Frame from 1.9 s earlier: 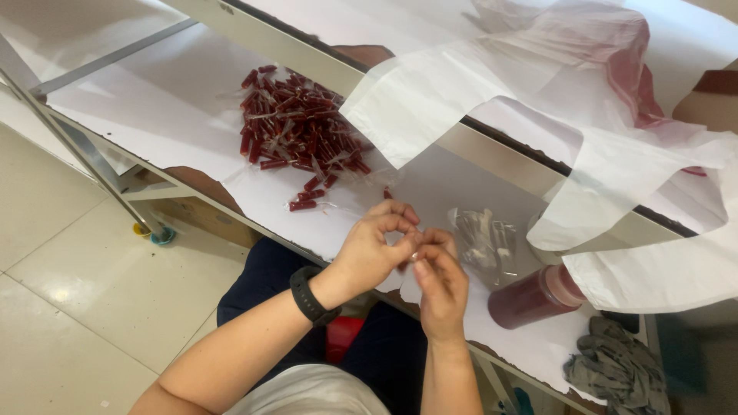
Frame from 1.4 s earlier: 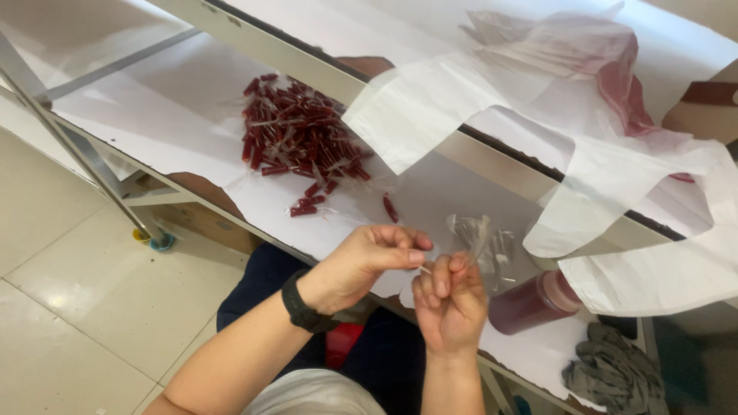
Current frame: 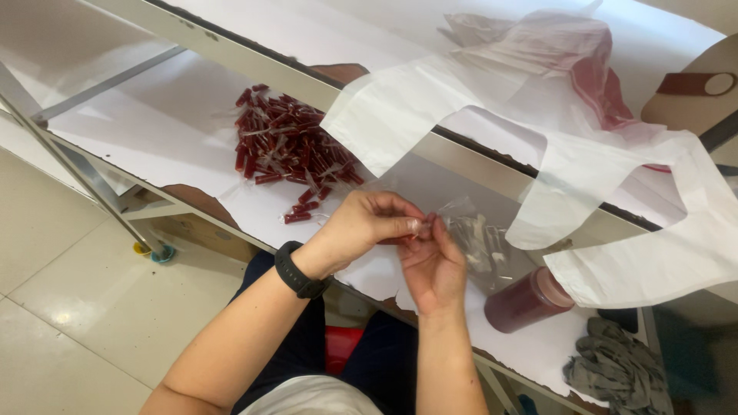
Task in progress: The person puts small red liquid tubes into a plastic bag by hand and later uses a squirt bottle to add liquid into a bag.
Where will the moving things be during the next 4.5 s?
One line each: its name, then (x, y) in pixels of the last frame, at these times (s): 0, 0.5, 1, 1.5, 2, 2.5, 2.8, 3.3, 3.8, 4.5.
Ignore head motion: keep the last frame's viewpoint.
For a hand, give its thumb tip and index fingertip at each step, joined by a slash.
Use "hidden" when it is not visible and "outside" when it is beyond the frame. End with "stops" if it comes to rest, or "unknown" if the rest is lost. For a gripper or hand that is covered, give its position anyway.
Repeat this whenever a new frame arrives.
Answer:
clear sachet of red liquid: (420, 232) (411, 219) (407, 261) (403, 266) (393, 260) (378, 268) (401, 260) (357, 264) (325, 183) (322, 222)
clear sachet of red liquid: (380, 204) (380, 204) (380, 204) (380, 204) (380, 204) (380, 204) (380, 204) (380, 204) (380, 204) (395, 187)
left hand: (416, 223)/(421, 217) (406, 214)/(409, 200) (400, 228)/(395, 210) (415, 228)/(410, 214) (409, 228)/(407, 217) (401, 247)/(412, 244) (399, 261)/(404, 263) (356, 265)/(360, 264) (330, 182)/(332, 172) (402, 223)/(406, 211)
right hand: (442, 221)/(433, 219) (412, 224)/(417, 219) (409, 236)/(408, 232) (435, 250)/(427, 242) (427, 251)/(429, 244) (441, 244)/(434, 247) (431, 244)/(429, 243) (416, 222)/(413, 220) (387, 182)/(391, 188) (407, 180)/(404, 185)

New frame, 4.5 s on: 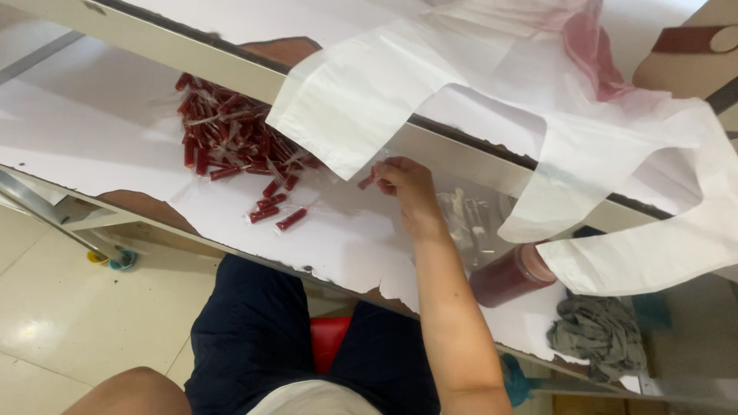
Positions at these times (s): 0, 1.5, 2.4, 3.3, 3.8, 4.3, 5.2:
clear sachet of red liquid: (369, 180) (391, 272) (421, 286) (388, 237) (379, 241) (409, 280) (377, 234)
left hand: (381, 229)/(384, 213) (409, 266)/(412, 261) (425, 262)/(435, 271) (379, 217)/(391, 215) (379, 222)/(391, 223) (398, 251)/(407, 248) (369, 224)/(388, 233)
right hand: (381, 171)/(379, 176) (427, 200)/(424, 197) (458, 191)/(451, 198) (403, 251)/(404, 223) (393, 259)/(408, 234) (367, 276)/(362, 279) (373, 241)/(378, 235)

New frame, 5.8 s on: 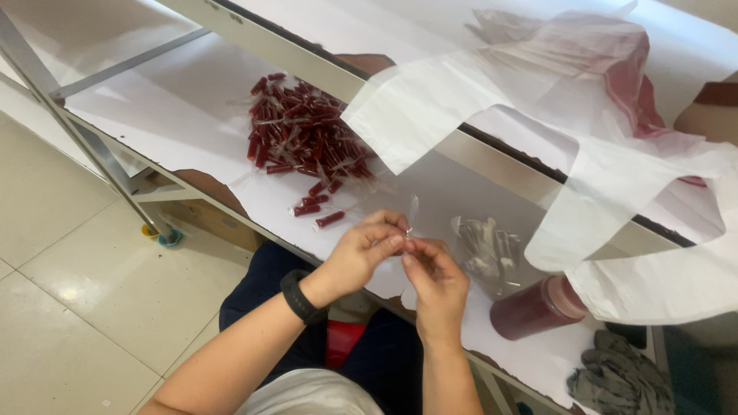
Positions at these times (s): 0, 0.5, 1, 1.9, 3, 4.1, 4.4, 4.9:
clear sachet of red liquid: (408, 235) (412, 244) (426, 262) (474, 266) (416, 255) (380, 296) (391, 279) (379, 193)
left hand: (402, 240)/(410, 249) (409, 231)/(416, 236) (415, 255)/(400, 259) (447, 231)/(450, 224) (416, 235)/(417, 217) (418, 278)/(421, 282) (391, 279)/(395, 280) (387, 197)/(387, 184)
right hand: (408, 252)/(410, 245) (400, 271)/(404, 268) (474, 255)/(462, 257) (440, 254)/(427, 249) (423, 244)/(420, 240) (469, 240)/(465, 242) (455, 243)/(450, 242) (462, 229)/(477, 237)

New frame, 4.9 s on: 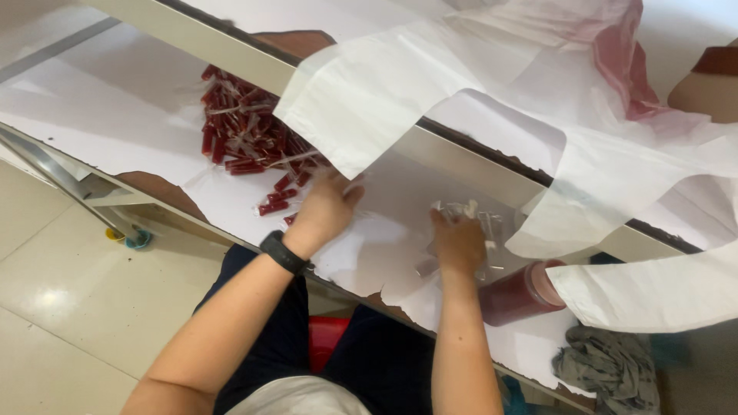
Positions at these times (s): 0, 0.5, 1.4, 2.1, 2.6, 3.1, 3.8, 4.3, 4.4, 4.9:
narrow clear plastic sachet: hidden (457, 206) (437, 211) (411, 248) (384, 285) (376, 319) (484, 276) (422, 291) (419, 291) (411, 272)
squeeze bottle of red liquid: (520, 293) (520, 293) (520, 293) (520, 293) (520, 293) (520, 293) (530, 308) (521, 284) (517, 281) (485, 248)
left hand: (360, 188)/(360, 174) (450, 199)/(437, 189) (436, 221)/(432, 218) (402, 258)/(399, 255) (420, 273)/(420, 265) (418, 284)/(424, 254) (481, 281)/(484, 272) (420, 295)/(420, 280) (414, 295)/(416, 280) (419, 278)/(415, 261)
right hand: (444, 212)/(460, 219) (451, 208)/(452, 209) (439, 210)/(438, 207) (431, 231)/(426, 225) (410, 244)/(414, 246) (462, 239)/(462, 230) (560, 307)/(545, 284) (573, 283)/(544, 248) (567, 284)/(531, 252) (493, 246)/(526, 221)

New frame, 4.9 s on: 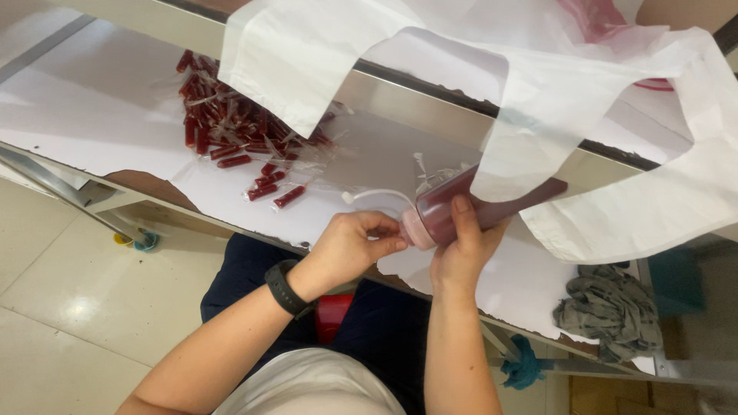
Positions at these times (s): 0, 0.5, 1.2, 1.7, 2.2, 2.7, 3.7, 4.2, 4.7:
narrow clear plastic sachet: (394, 241) (391, 233) (389, 233) (376, 245) (375, 242) (383, 239) (383, 243) (380, 248) (337, 212)
squeeze bottle of red liquid: (459, 206) (448, 188) (447, 182) (442, 178) (435, 176) (433, 177) (432, 179) (440, 182) (539, 250)
left hand: (401, 246)/(397, 230) (407, 234)/(403, 187) (403, 238)/(400, 188) (392, 237)/(375, 187) (388, 229)/(382, 196) (391, 228)/(392, 194) (393, 232)/(400, 198) (390, 234)/(396, 189) (346, 217)/(354, 185)
right hand: (464, 202)/(499, 176) (453, 170)/(462, 159) (444, 167)/(463, 153) (433, 165)/(458, 147) (425, 169)/(462, 140) (424, 158)/(468, 123) (424, 157)/(466, 126) (459, 147)/(483, 127) (559, 252)/(535, 228)

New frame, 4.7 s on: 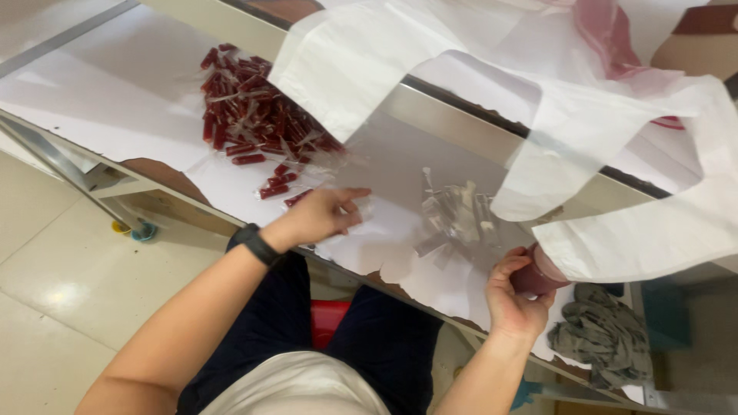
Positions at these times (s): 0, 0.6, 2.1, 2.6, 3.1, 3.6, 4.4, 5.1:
narrow clear plastic sachet: (347, 217) hidden (334, 245) stops
narrow clear plastic sachet: hidden hidden (422, 222) (412, 233) (409, 247) hidden hidden (416, 269)
left hand: (356, 223)/(366, 192) (442, 194)/(437, 194) (417, 204)/(417, 209) (417, 205)/(417, 199) (397, 240)/(422, 215) (391, 284)/(389, 271) (396, 291)/(402, 280) (412, 276)/(418, 274)
right hand: (557, 276)/(536, 250) (552, 292)/(508, 264) (437, 214)/(435, 216) (407, 236)/(408, 233) (402, 260)/(412, 232) (382, 316)/(404, 245) (324, 343)/(333, 279) (419, 295)/(437, 241)

